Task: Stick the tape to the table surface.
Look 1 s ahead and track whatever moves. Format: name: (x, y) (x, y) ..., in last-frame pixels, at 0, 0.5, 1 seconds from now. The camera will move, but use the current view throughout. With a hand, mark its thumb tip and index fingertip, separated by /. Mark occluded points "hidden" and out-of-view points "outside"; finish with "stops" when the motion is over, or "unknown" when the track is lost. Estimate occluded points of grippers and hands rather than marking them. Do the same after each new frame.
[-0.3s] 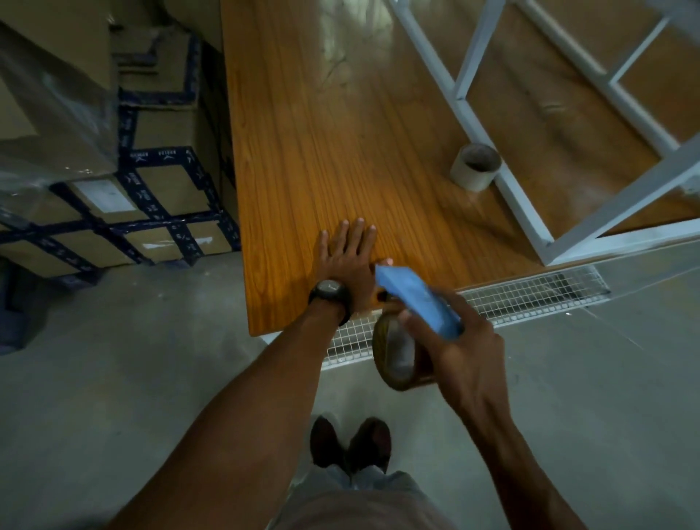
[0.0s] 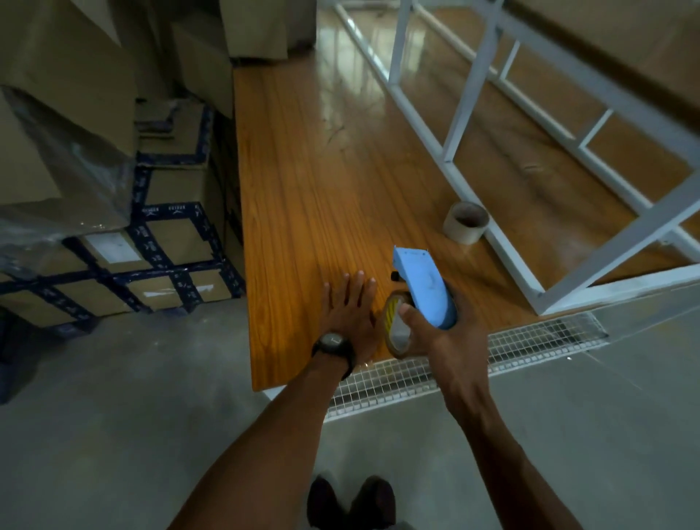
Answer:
blue tape dispenser with brown tape roll: (418, 301) (434, 256) (421, 251)
right hand: (401, 306)/(431, 279) (417, 294)/(431, 240) (400, 296)/(412, 250)

